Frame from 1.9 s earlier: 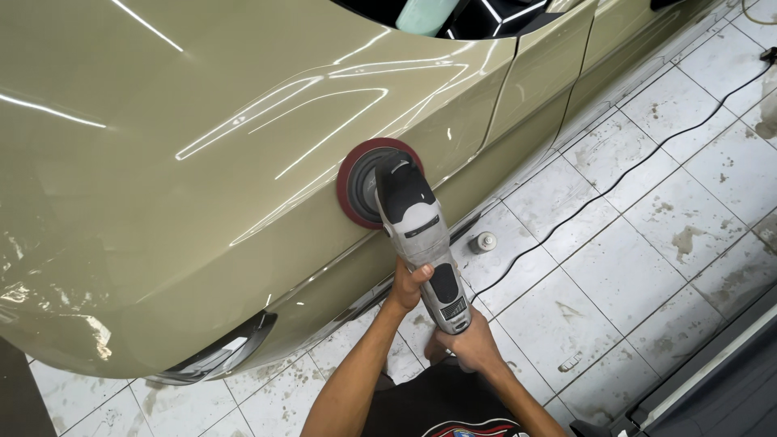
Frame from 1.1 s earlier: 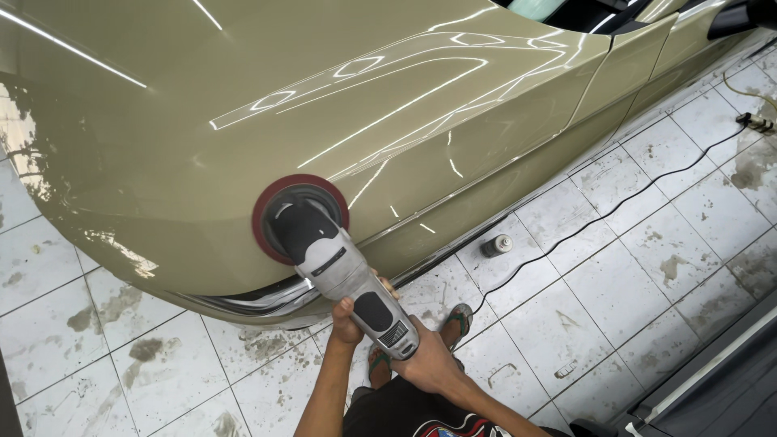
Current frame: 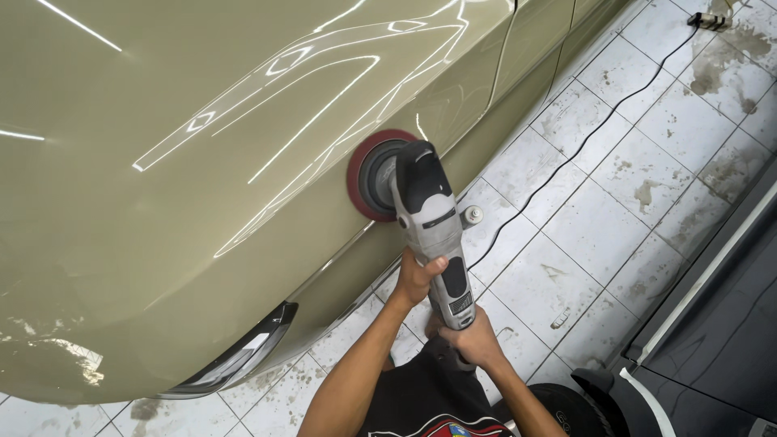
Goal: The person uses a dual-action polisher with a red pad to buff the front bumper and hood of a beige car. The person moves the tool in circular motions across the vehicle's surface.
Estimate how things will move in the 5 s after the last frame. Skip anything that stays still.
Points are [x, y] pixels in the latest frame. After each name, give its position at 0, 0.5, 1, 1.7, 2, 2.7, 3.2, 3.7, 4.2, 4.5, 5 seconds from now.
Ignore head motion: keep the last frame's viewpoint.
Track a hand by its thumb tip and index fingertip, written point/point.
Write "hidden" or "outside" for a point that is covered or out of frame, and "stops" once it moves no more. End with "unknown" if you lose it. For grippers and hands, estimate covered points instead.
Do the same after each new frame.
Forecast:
grey and black polisher with red pad: [429, 218] [424, 224] [323, 306] [302, 328] [384, 249] [401, 231] [304, 303] [224, 376] [338, 275] [426, 198] [472, 154]
left hand: [447, 264]/[451, 250] [446, 270]/[438, 244] [346, 354]/[354, 327] [333, 379]/[354, 337] [411, 298]/[421, 281] [430, 272]/[424, 245] [331, 348]/[334, 315] [250, 428]/[286, 376] [371, 323]/[391, 293] [461, 240]/[471, 235] [512, 189]/[515, 188]
right hand: [444, 338]/[440, 327] [424, 345]/[430, 347] [365, 414]/[374, 394] [386, 417]/[386, 388] [429, 362]/[436, 345] [422, 352]/[430, 341] [370, 413]/[377, 395] outside/[342, 427] [417, 371]/[416, 351] [472, 304]/[473, 290] [500, 261]/[501, 247]

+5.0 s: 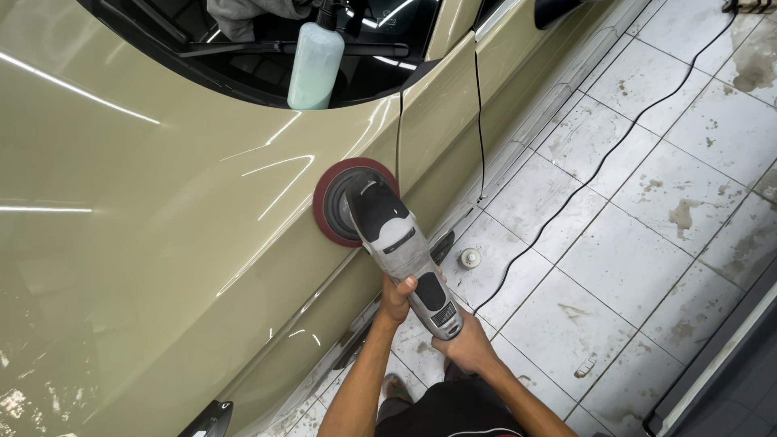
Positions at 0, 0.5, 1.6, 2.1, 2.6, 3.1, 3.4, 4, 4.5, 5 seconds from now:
grey and black polisher with red pad: [393, 240] [352, 283] [240, 399] [355, 280] [415, 225] [355, 290] [297, 351] [301, 353] [406, 238] [439, 198]
left hand: [418, 286]/[434, 276] [375, 336]/[396, 318] outside/[291, 401] [391, 316]/[401, 283] [449, 262]/[461, 244] [385, 330]/[391, 297] [324, 399]/[346, 353] [331, 394]/[352, 350] [441, 272]/[445, 243] [472, 233]/[480, 224]
right hand: [435, 348]/[440, 330] [406, 389]/[410, 372] outside [445, 351]/[439, 327] [482, 308]/[475, 289] [425, 374]/[426, 350] [386, 422]/[388, 398] [392, 416]/[401, 388] [483, 315]/[478, 294] [493, 292]/[489, 277]

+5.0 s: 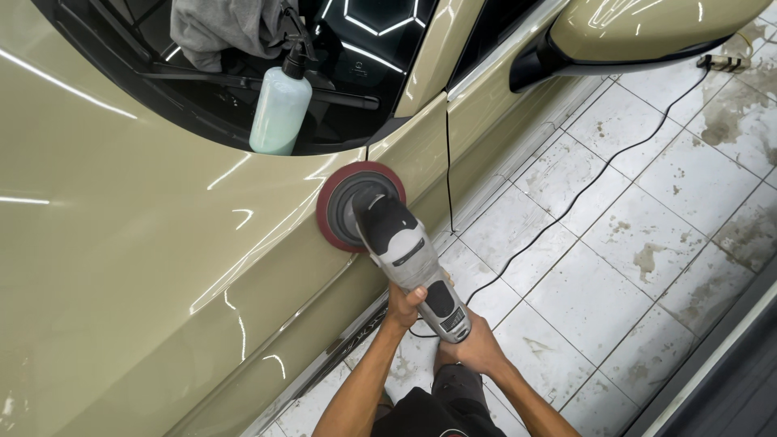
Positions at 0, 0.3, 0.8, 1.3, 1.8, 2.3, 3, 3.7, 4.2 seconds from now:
grey and black polisher with red pad: [402, 249] [378, 282] [325, 347] [239, 426] [326, 345] [329, 319] [180, 432] [263, 351] [336, 287]
left hand: [428, 295]/[440, 281] [399, 331]/[401, 299] [341, 403]/[348, 360] outside/[269, 420] [337, 406]/[353, 375] [339, 375]/[354, 350] outside [282, 410]/[302, 383] [353, 342]/[364, 324]
right hand: [448, 349]/[446, 331] [418, 382]/[420, 365] outside outside outside/[370, 431] outside outside outside/[358, 436] [381, 407]/[388, 415]

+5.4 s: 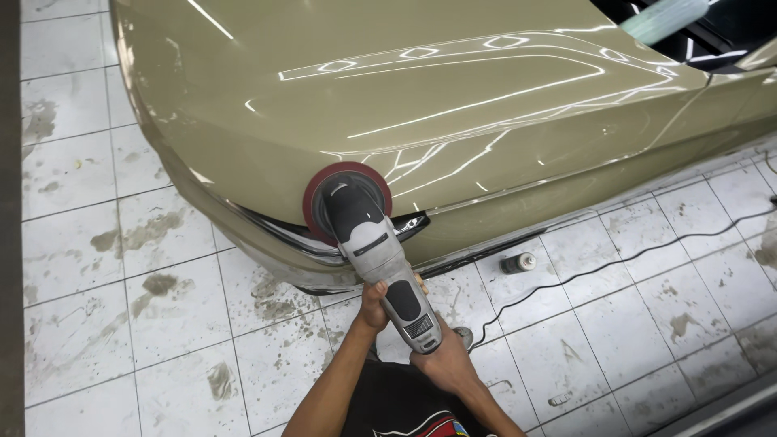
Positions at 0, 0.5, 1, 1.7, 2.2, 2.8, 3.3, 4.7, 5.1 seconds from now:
grey and black polisher with red pad: [370, 246] [511, 215] [589, 203] [395, 214] [368, 229] [493, 227] [377, 249] [606, 187] [553, 206]
left hand: [386, 291]/[410, 273] [518, 259]/[520, 259] [601, 237]/[583, 234] [403, 255]/[431, 258] [380, 267]/[405, 263] [490, 271]/[497, 265] [386, 295]/[407, 281] [617, 224]/[602, 215] [566, 245]/[556, 230]
right hand: [418, 362]/[419, 334] [495, 336]/[506, 332] [531, 310]/[535, 309] [426, 346]/[431, 332] [411, 354]/[415, 330] [442, 346]/[438, 347] [390, 357]/[400, 338] [566, 292]/[572, 291] [524, 308]/[531, 306]

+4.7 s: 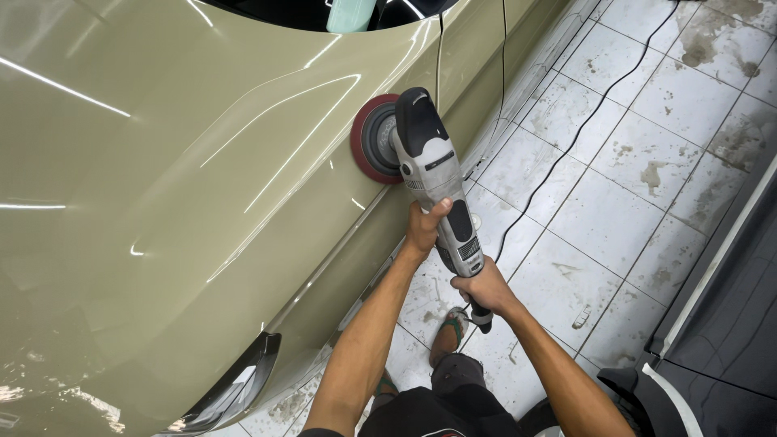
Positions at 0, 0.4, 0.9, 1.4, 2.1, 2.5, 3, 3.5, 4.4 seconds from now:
grey and black polisher with red pad: [430, 170] [394, 222] [318, 299] [241, 379] [368, 241] [438, 164] [419, 195] [352, 273] [292, 343]
left hand: [455, 205]/[450, 192] [419, 260]/[416, 236] [351, 347]/[348, 304] [266, 430]/[299, 385] [403, 277]/[426, 262] [471, 192]/[453, 166] [447, 229]/[435, 201] [374, 316]/[379, 293] [319, 389]/[341, 356]
right hand: [457, 291]/[461, 288] [425, 336]/[432, 329] [369, 415]/[378, 397] outside [444, 332]/[442, 311] [482, 267]/[486, 257] [455, 300]/[461, 290] [408, 378]/[412, 359] [381, 430]/[381, 406]

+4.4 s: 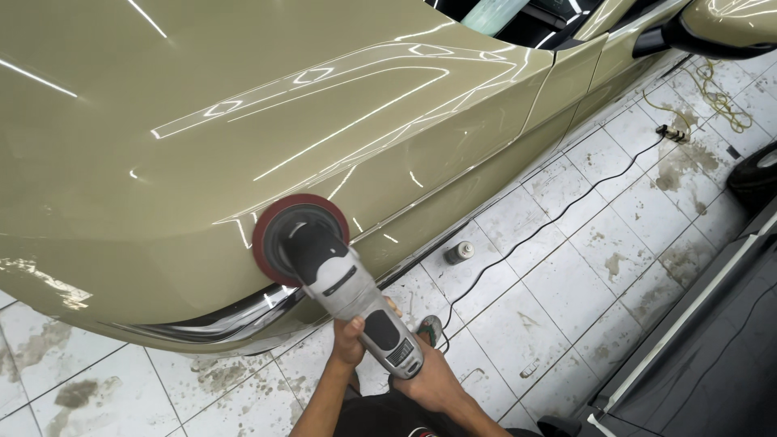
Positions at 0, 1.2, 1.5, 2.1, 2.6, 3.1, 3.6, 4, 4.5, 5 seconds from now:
grey and black polisher with red pad: [338, 279] [405, 230] [343, 259] [333, 276] [460, 197] [527, 165] [453, 204] [387, 242] [337, 281] [450, 223]
left hand: [364, 325]/[384, 305] [422, 272]/[427, 262] [361, 307]/[378, 294] [358, 321]/[376, 297] [482, 234]/[476, 217] [550, 194]/[544, 191] [478, 237]/[474, 218] [408, 285]/[407, 257] [365, 325]/[373, 296] [476, 261]/[478, 250]
right hand: [398, 386]/[401, 366] [417, 350]/[427, 343] [384, 376]/[390, 361] [396, 380]/[395, 356] [490, 293]/[490, 282] [520, 264]/[530, 263] [471, 305]/[475, 297] [421, 350]/[427, 339] [406, 376]/[409, 355] [472, 324]/[470, 309]

